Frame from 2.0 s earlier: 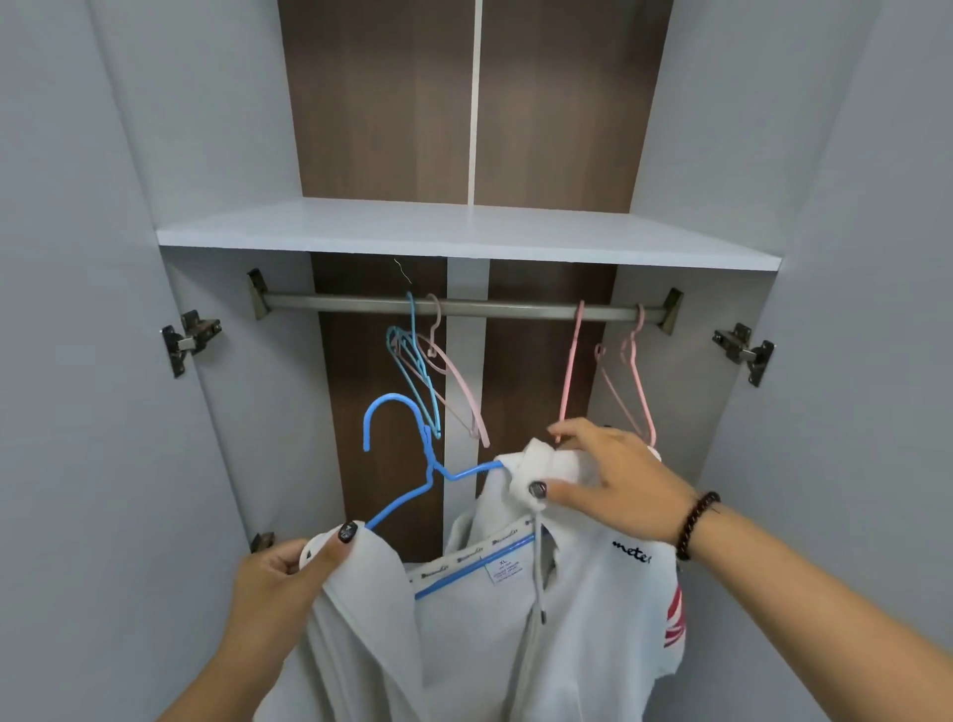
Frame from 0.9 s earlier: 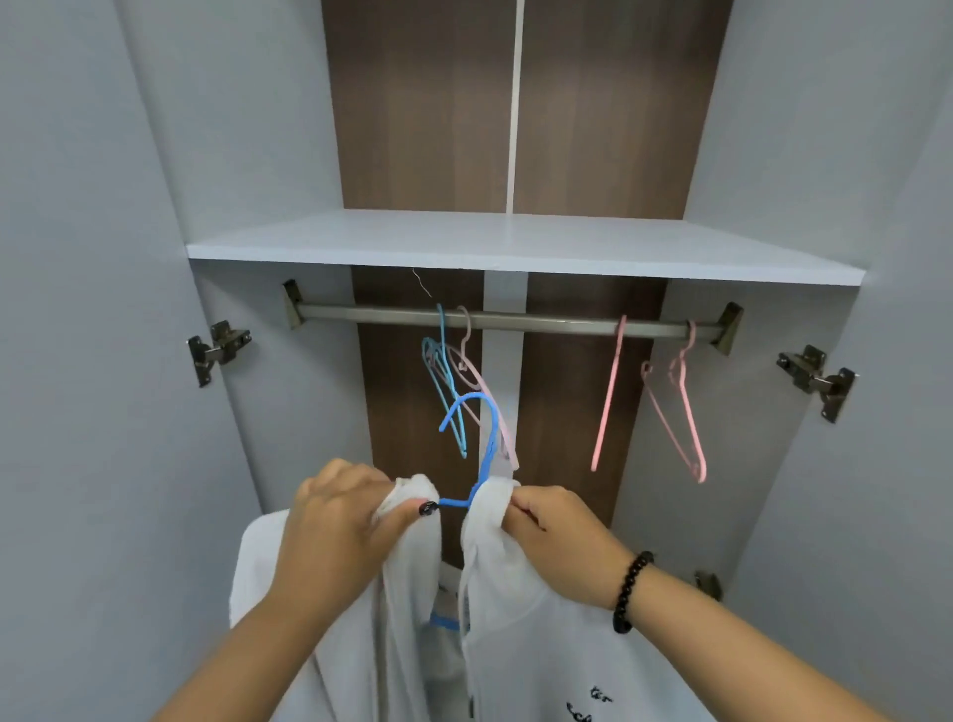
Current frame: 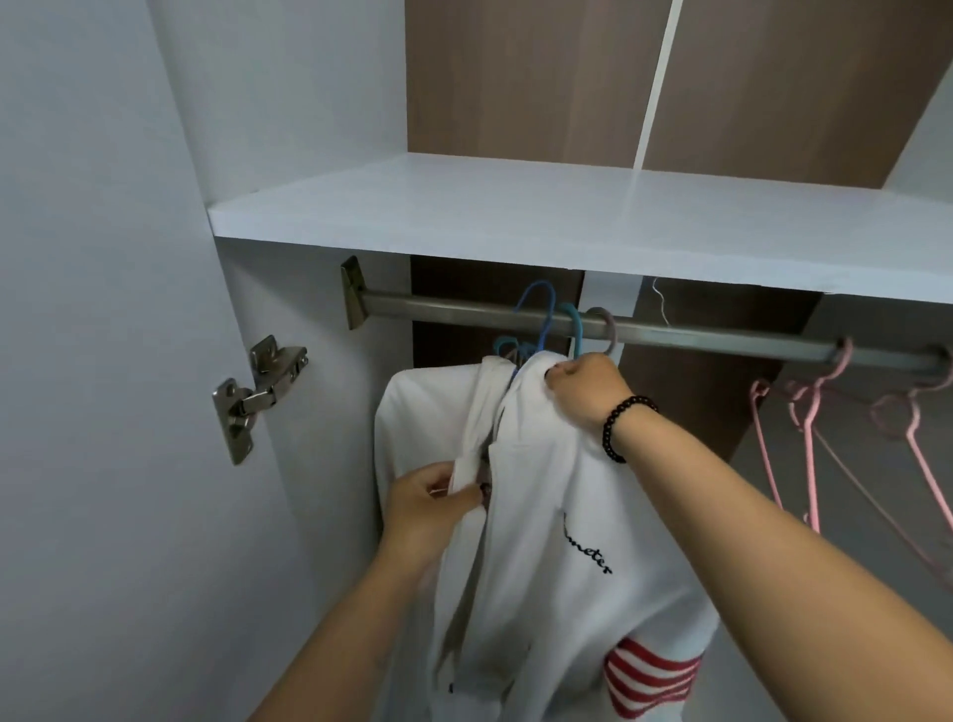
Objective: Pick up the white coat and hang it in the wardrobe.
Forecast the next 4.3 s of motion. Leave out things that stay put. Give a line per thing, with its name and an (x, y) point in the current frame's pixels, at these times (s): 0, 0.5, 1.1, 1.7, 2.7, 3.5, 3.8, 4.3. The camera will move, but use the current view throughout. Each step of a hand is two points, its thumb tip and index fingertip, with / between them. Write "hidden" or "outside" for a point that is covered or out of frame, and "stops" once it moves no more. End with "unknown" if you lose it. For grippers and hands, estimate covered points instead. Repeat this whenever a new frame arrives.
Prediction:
white zip-up coat with red stripes: (529, 543) (545, 518) (536, 532) (543, 522) (526, 522) (494, 531) (495, 537) (497, 526)
dark blue hanger: (541, 342) (534, 357) (529, 372) stops
left hand: (482, 491)/(490, 473) (478, 475)/(466, 504) (481, 479)/(500, 450) (526, 463)/(506, 474) (475, 583)/(449, 550) (428, 665)/(453, 704) (417, 638)/(445, 643) (385, 666)/(428, 662)
right hand: (556, 369)/(556, 392) (554, 381)/(563, 401) (556, 428)/(558, 409) (583, 434)/(582, 403) (492, 524)/(509, 544) (466, 489)/(463, 492) (461, 481)/(454, 479) (469, 462)/(461, 458)

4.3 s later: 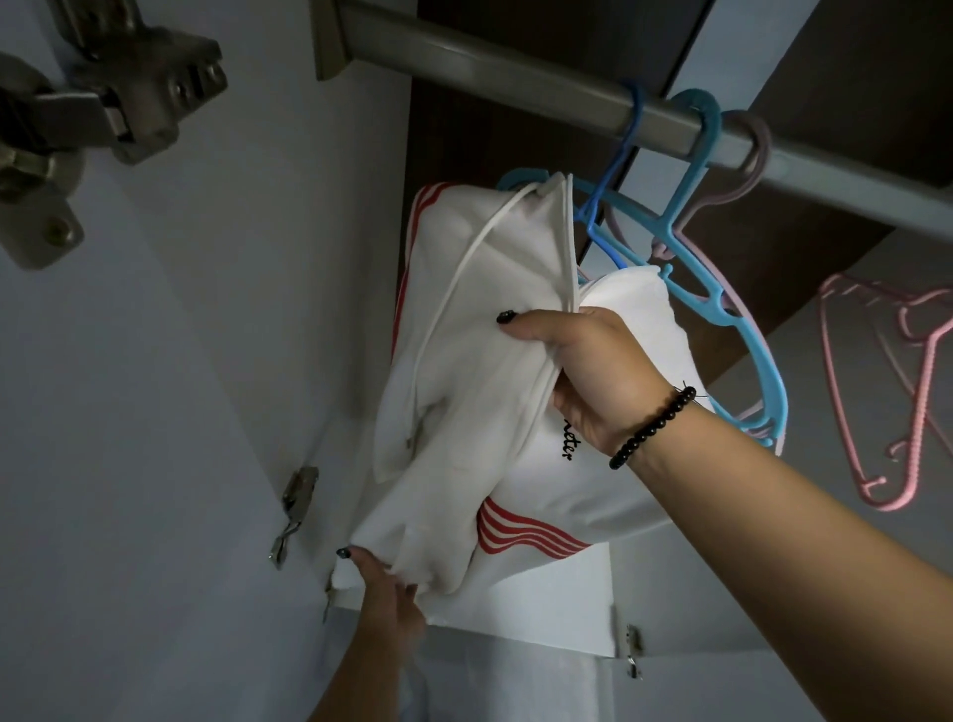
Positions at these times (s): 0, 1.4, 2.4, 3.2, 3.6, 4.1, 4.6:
white zip-up coat with red stripes: (506, 409) (560, 422) (568, 416) (581, 407) (578, 406) (590, 401) (574, 401)
left hand: (353, 538)/(399, 529) (486, 497)/(501, 467) (436, 473)/(357, 428) (546, 506)/(549, 497) (579, 475)/(567, 471) (589, 465)/(584, 456) (501, 476)/(489, 431)
right hand: (500, 328)/(487, 320) (542, 510)/(470, 533) (601, 456)/(579, 452) (606, 432)/(570, 412) (594, 454)/(590, 453) (586, 488)/(559, 477) (610, 456)/(606, 477)

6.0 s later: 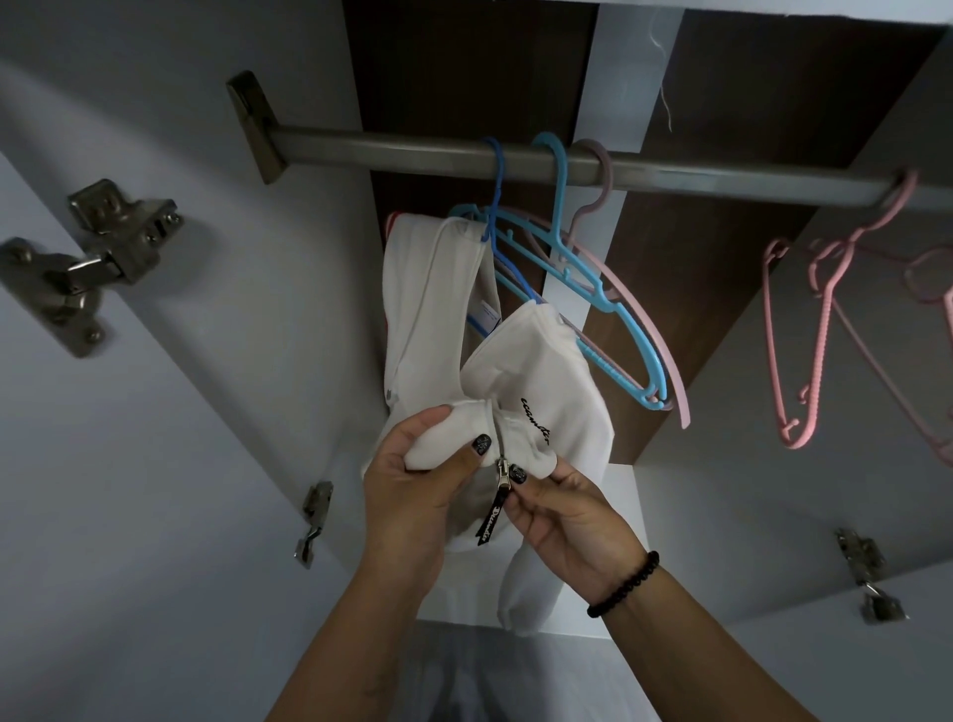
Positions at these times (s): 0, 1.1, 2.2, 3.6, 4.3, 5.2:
left hand: (480, 444)/(453, 411) (479, 456)/(456, 421) (491, 482)/(469, 437) (450, 504)/(447, 441) (400, 556)/(407, 483) (416, 493)/(414, 508)
right hand: (512, 484)/(499, 445) (516, 492)/(512, 461) (514, 487)/(512, 479) (468, 489)/(466, 490) (467, 471)/(463, 476) (459, 457)/(453, 462)

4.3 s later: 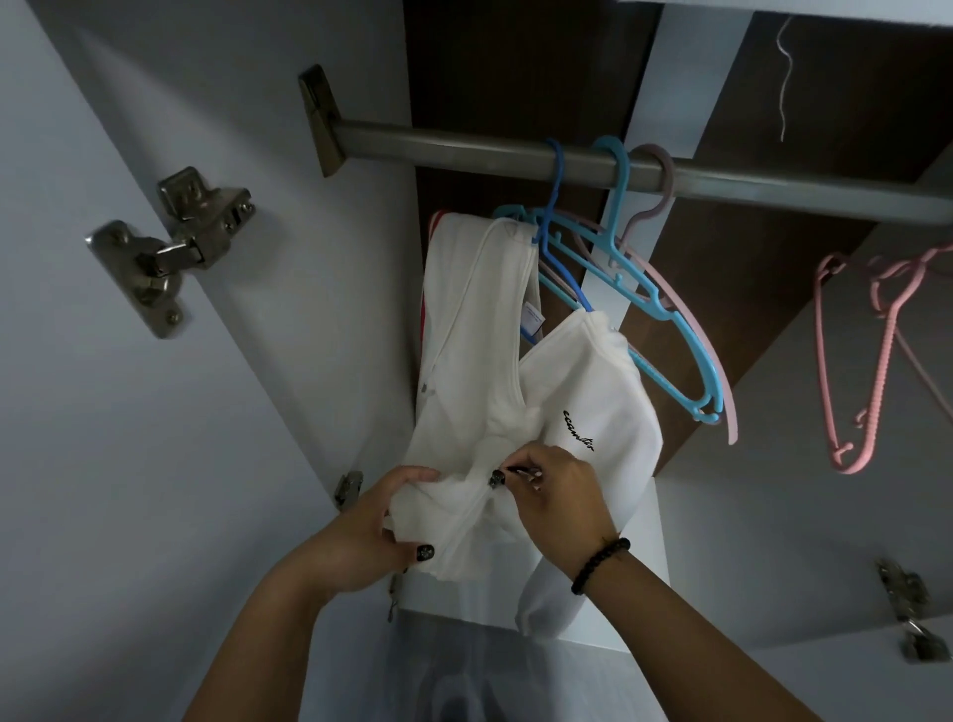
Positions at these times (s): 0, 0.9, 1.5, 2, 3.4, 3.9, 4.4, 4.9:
white zip-up coat with red stripes: (521, 409) (522, 408) (514, 405) (523, 401) (516, 419) (515, 400) (542, 396) (570, 404)
dark blue hanger: (543, 238) (543, 238) (543, 238) (543, 238) (543, 238) (543, 238) (550, 232) (589, 236)
left hand: (434, 551)/(444, 480) (455, 490)/(451, 505) (390, 542)/(390, 537) (451, 494)/(447, 503) (437, 478)/(429, 493) (451, 461)/(451, 465) (548, 237)/(548, 231) (588, 243)/(589, 247)
right hand: (504, 471)/(500, 476) (498, 457)/(494, 462) (498, 449)/(492, 461) (505, 442)/(499, 448) (538, 295)/(555, 314) (564, 288)/(560, 272) (566, 364)/(576, 360) (586, 311)/(579, 322)

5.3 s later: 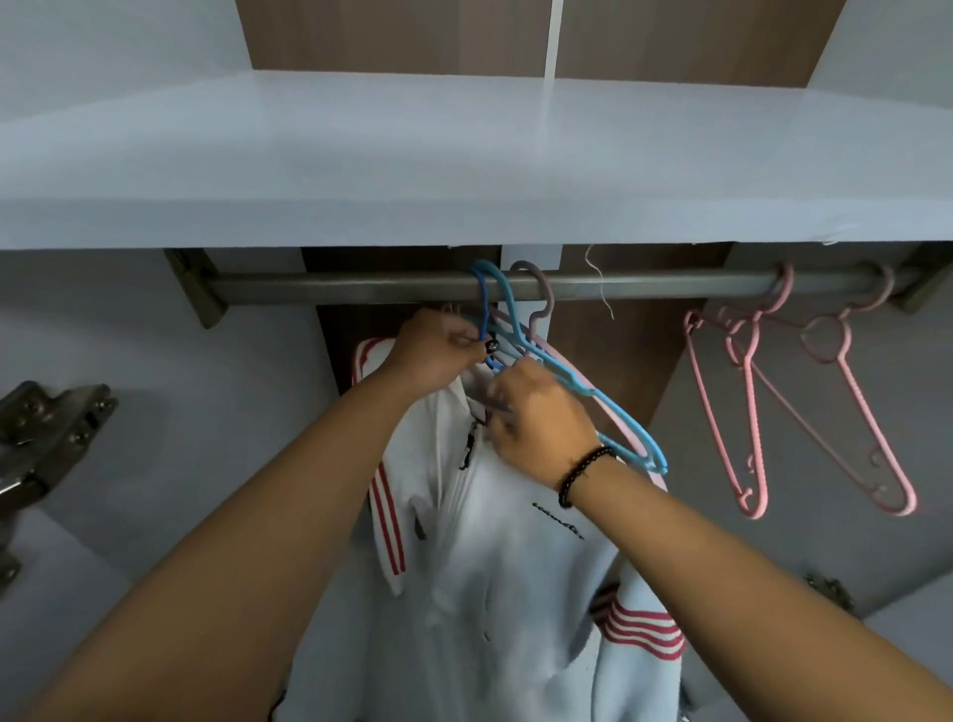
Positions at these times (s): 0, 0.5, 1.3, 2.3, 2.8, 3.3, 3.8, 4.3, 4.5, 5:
white zip-up coat with red stripes: (506, 536) (474, 520) (508, 537) (485, 515) (464, 531) (381, 552) (380, 561) stops
dark blue hanger: (487, 345) (482, 350) (482, 350) (480, 345) (417, 330) (344, 346) (347, 360) stops
left hand: (477, 351)/(479, 349) (450, 357)/(432, 360) (455, 419)/(441, 424) (484, 356)/(479, 350) (411, 323)/(413, 345) (335, 353)/(346, 354) (359, 513)/(383, 488) outside outside unknown
right hand: (503, 414)/(495, 396) (501, 376)/(499, 393) (541, 410)/(556, 424) (523, 421)/(540, 395) (458, 411)/(454, 419) (357, 436)/(356, 432) (506, 510)/(493, 500) (664, 693)/(651, 685) outside unknown

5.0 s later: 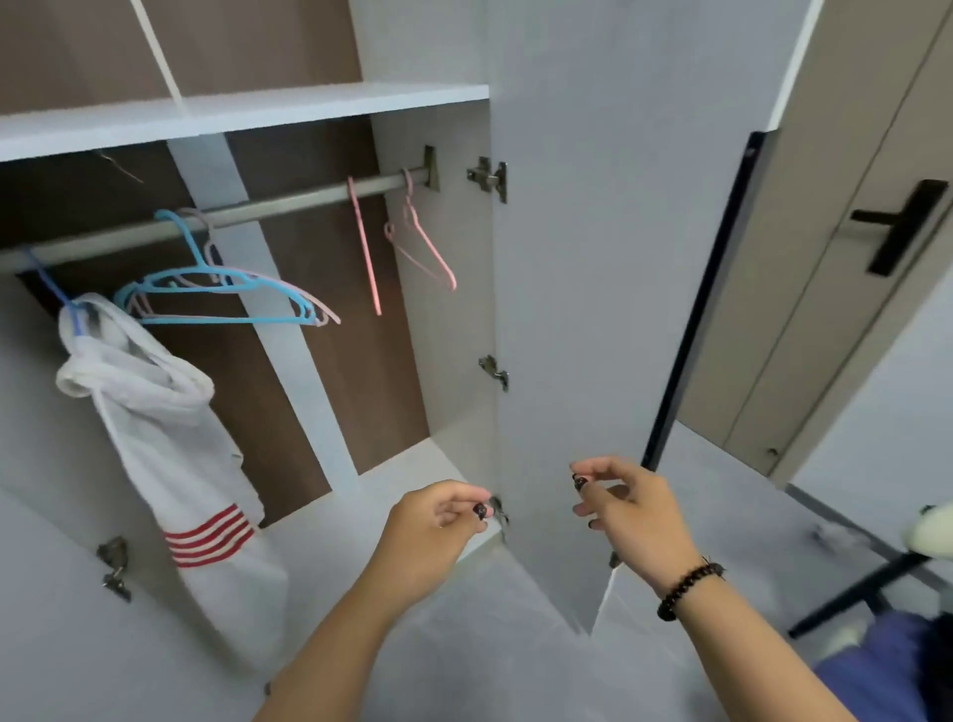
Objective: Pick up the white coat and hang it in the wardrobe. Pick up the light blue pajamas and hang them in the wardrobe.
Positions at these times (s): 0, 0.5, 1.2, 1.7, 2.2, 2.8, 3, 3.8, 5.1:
left hand: (478, 517)/(495, 502) (921, 641)/(952, 630) outside outside outside outside outside outside outside
right hand: (588, 483)/(572, 473) outside outside outside outside outside outside outside unknown

